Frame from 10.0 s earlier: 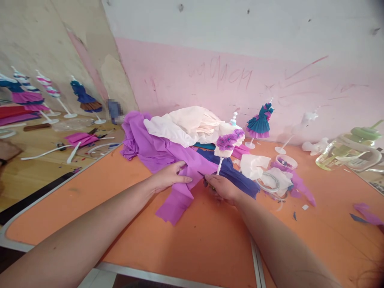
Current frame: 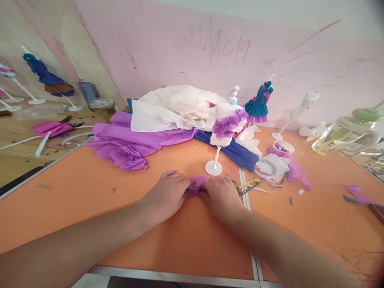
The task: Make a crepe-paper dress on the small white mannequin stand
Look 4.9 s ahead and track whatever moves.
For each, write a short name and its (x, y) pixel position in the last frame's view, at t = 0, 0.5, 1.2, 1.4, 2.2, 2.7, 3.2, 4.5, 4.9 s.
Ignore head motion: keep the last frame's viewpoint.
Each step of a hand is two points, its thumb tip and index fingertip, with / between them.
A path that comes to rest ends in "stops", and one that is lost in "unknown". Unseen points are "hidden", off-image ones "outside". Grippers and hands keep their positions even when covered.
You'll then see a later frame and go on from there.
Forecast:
purple crepe paper strip: (197, 185) (198, 190) (205, 166) (202, 168) (196, 171) (188, 175) (195, 183) (197, 199) (197, 201)
yellow and black thread snips: (247, 186) (247, 186) (247, 186) (247, 186) (247, 186) (247, 186) (240, 185) (213, 192) (213, 191)
left hand: (188, 189)/(195, 189) (188, 188)/(195, 191) (201, 181)/(201, 181) (207, 181)/(208, 179) (195, 169)/(198, 172) (193, 168)/(194, 164) (200, 176)/(201, 173) (208, 189)/(208, 192) (207, 190)/(209, 192)
right hand: (204, 191)/(203, 192) (204, 190)/(205, 191) (213, 173)/(212, 174) (209, 177)/(208, 178) (200, 181)/(200, 185) (216, 190)/(215, 191) (249, 184)/(246, 186) (216, 194)/(220, 204) (216, 194)/(221, 203)

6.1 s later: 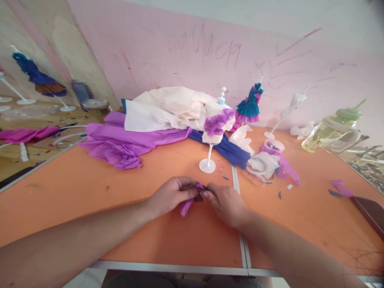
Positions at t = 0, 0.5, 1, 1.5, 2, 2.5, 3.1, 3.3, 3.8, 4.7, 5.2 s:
purple crepe paper strip: (190, 200) (191, 199) (199, 193) (196, 178) (199, 178) (198, 193) (196, 173) (197, 174) (200, 180) (199, 180) (201, 183)
yellow and black thread snips: (205, 190) (205, 189) (214, 187) (210, 183) (216, 180) (209, 192) (206, 180) (204, 182) (206, 183) (217, 176) (208, 185)
left hand: (201, 190)/(204, 193) (201, 189)/(203, 191) (203, 184)/(206, 184) (195, 173)/(200, 166) (193, 173)/(195, 167) (195, 190)/(199, 189) (194, 173)/(196, 185) (196, 175)/(197, 186) (199, 179)/(200, 190) (196, 179)/(199, 188) (198, 182)/(202, 190)
right hand: (203, 191)/(206, 199) (205, 189)/(206, 200) (198, 193)/(199, 184) (199, 185)/(198, 186) (205, 183)/(203, 187) (205, 195)/(206, 201) (209, 184)/(208, 192) (206, 185)/(206, 194) (205, 184)/(206, 193) (215, 178)/(219, 183) (207, 186)/(203, 196)

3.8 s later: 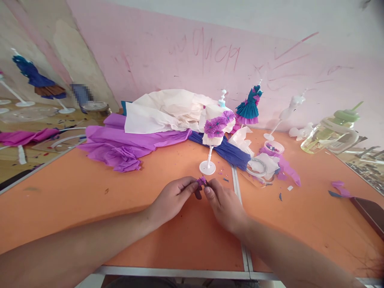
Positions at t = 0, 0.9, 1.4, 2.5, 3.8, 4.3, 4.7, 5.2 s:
purple crepe paper strip: (201, 182) (199, 182) (201, 186) (197, 183) (206, 197) (218, 174) (214, 153) (216, 155)
yellow and black thread snips: (206, 185) (217, 178) (208, 187) (226, 185) (226, 177) stops
left hand: (199, 182)/(201, 192) (197, 181)/(199, 190) (198, 185)/(202, 192) (196, 181)/(199, 187) (198, 184)/(198, 186) (187, 145)/(190, 140) (197, 133)/(206, 128) (211, 138)/(217, 134)
right hand: (206, 186)/(207, 196) (216, 180)/(220, 185) (208, 189)/(204, 199) (218, 188)/(220, 180) (209, 189)/(209, 189) (215, 162)/(216, 164) (214, 145)/(216, 147) (214, 145)/(216, 147)

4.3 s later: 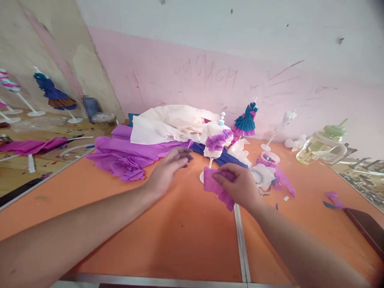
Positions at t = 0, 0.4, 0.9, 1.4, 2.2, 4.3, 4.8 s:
purple crepe paper strip: (217, 186) (214, 165) (215, 168) (214, 166) (212, 163) (213, 180) (215, 178)
left hand: (190, 159)/(193, 153) (199, 147)/(207, 141) (212, 152)/(217, 148) (209, 151)/(213, 152) (206, 151)/(213, 149) unknown
right hand: (215, 175)/(216, 176) (214, 158)/(215, 160) (214, 158)/(215, 160) (215, 157)/(218, 160) (219, 158)/(220, 157) (215, 178)/(213, 172) (220, 169)/(220, 167)

